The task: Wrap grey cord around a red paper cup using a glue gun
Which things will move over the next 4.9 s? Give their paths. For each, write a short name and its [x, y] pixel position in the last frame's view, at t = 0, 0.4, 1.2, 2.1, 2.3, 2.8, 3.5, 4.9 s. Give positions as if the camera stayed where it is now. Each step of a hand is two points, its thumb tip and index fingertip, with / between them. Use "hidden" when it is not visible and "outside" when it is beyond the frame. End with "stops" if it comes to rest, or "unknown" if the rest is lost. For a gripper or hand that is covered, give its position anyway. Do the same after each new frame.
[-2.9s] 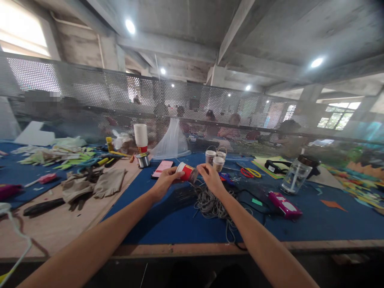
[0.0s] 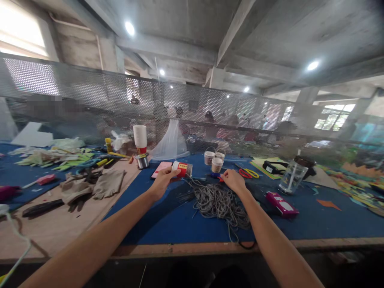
blue glue gun: [220, 177] [220, 176] [214, 158] [207, 167] [206, 168] [205, 171] stops
right hand: [222, 174]/[224, 176] [222, 178]/[227, 182] [214, 166]/[213, 166] [203, 174]/[206, 179] [202, 175]/[204, 181] [201, 177]/[203, 178] [201, 178]/[202, 175] [201, 178]/[204, 175]

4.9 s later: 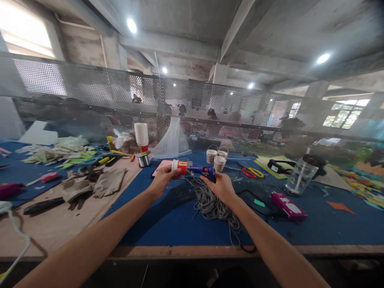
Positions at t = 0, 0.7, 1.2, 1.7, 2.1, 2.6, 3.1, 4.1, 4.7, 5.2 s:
blue glue gun: [206, 171] [206, 172] [206, 172] [207, 168] [209, 163] [216, 165] [222, 173] [226, 177] stops
left hand: [182, 170]/[184, 167] [182, 169]/[183, 167] [181, 169]/[183, 166] [182, 169]/[183, 166] [183, 170]/[183, 168] [182, 170]/[183, 168] [183, 170]/[184, 168] [183, 170]/[184, 168] [186, 173]/[188, 171] [187, 174]/[189, 173]
right hand: [203, 177]/[205, 174] [202, 178]/[205, 175] [202, 178]/[205, 175] [203, 175]/[207, 172] [210, 168]/[210, 174] [218, 168]/[221, 172] [223, 173]/[228, 179] [193, 174]/[194, 174] [194, 172]/[194, 173] [195, 171]/[195, 172]

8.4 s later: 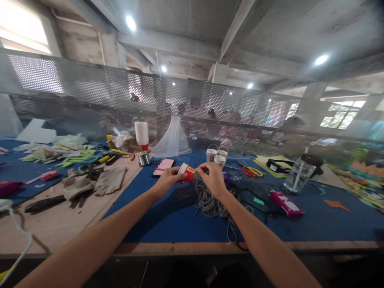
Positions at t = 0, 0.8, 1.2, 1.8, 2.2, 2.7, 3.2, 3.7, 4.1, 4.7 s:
blue glue gun: [227, 176] [227, 176] [227, 176] [227, 176] [227, 176] [222, 174] [221, 167] [215, 158] [211, 163] [209, 168]
left hand: [188, 175]/[190, 174] [186, 172]/[188, 170] [185, 169]/[187, 167] [183, 167]/[184, 166] [182, 166]/[184, 165] [182, 166]/[184, 165] [182, 167]/[184, 165] [184, 168]/[184, 165] [185, 170]/[186, 167] [185, 170]/[187, 167]
right hand: [197, 169]/[199, 171] [196, 170]/[197, 166] [192, 175]/[196, 165] [196, 173]/[196, 169] [199, 169]/[198, 170] [223, 177]/[228, 175] [223, 170]/[225, 176] [216, 164]/[217, 165] [208, 171]/[209, 171] [206, 174]/[208, 176]

